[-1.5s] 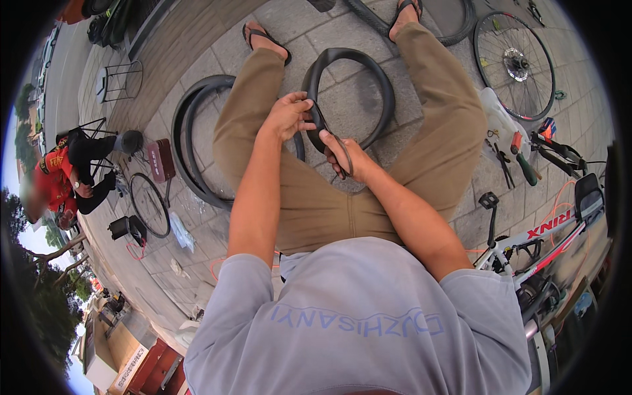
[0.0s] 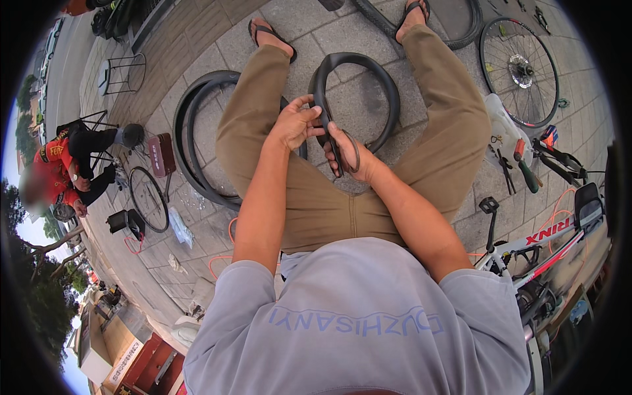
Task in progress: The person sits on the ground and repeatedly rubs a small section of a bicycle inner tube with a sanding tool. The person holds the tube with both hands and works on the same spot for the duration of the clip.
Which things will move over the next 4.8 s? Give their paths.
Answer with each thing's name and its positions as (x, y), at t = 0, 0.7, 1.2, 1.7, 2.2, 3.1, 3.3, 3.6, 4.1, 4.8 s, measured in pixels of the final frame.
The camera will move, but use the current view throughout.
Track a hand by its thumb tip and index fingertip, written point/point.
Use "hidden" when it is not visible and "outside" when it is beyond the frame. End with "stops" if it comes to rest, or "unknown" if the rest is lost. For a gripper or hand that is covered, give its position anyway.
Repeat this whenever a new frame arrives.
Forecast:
black bicycle inner tube: (320, 88) (320, 88) (323, 82) (327, 83) (325, 85) (326, 85) (326, 85) (327, 85) (330, 79) (328, 84)
left hand: (318, 109)/(314, 98) (319, 110)/(315, 98) (318, 95)/(318, 93) (322, 101)/(320, 93) (320, 105)/(318, 96) (321, 105)/(319, 94) (321, 106)/(319, 95) (322, 106)/(320, 95) (324, 93)/(323, 91) (324, 103)/(323, 93)
right hand: (332, 122)/(328, 150) (331, 123)/(331, 151) (329, 127)/(334, 153) (332, 123)/(329, 151) (334, 119)/(326, 147) (334, 121)/(329, 148) (334, 121)/(328, 148) (333, 123)/(328, 150) (329, 128)/(332, 154) (335, 120)/(317, 134)

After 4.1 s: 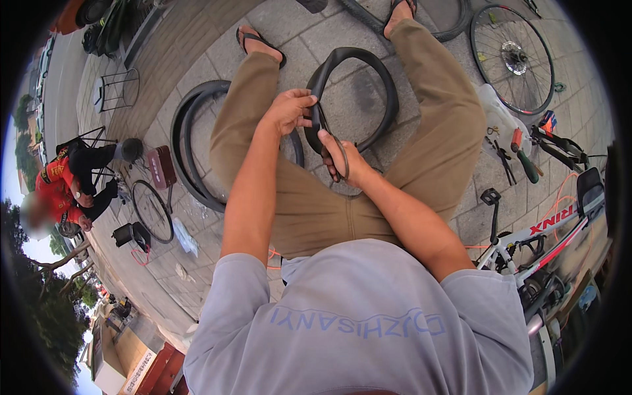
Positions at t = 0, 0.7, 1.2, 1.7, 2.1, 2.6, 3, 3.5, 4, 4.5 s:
right hand: (322, 131)/(326, 157) (326, 124)/(311, 138) (325, 125)/(320, 149) (325, 125)/(321, 152) (323, 129)/(324, 153) (324, 127)/(323, 154) (324, 125)/(321, 151) (322, 128)/(322, 154) (323, 126)/(318, 150) (322, 127)/(323, 152)

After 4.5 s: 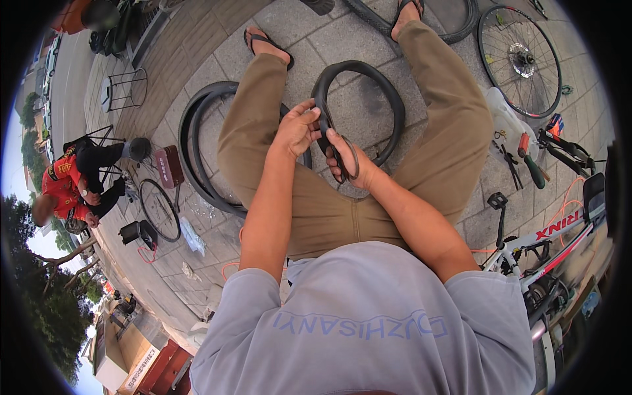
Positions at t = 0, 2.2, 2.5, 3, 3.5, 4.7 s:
black bicycle inner tube: (321, 92) (297, 94) stops
left hand: (317, 110)/(315, 101) (303, 112)/(298, 100) (302, 113)/(296, 100) (301, 113)/(296, 100) (301, 112)/(295, 100) (305, 115)/(301, 100)

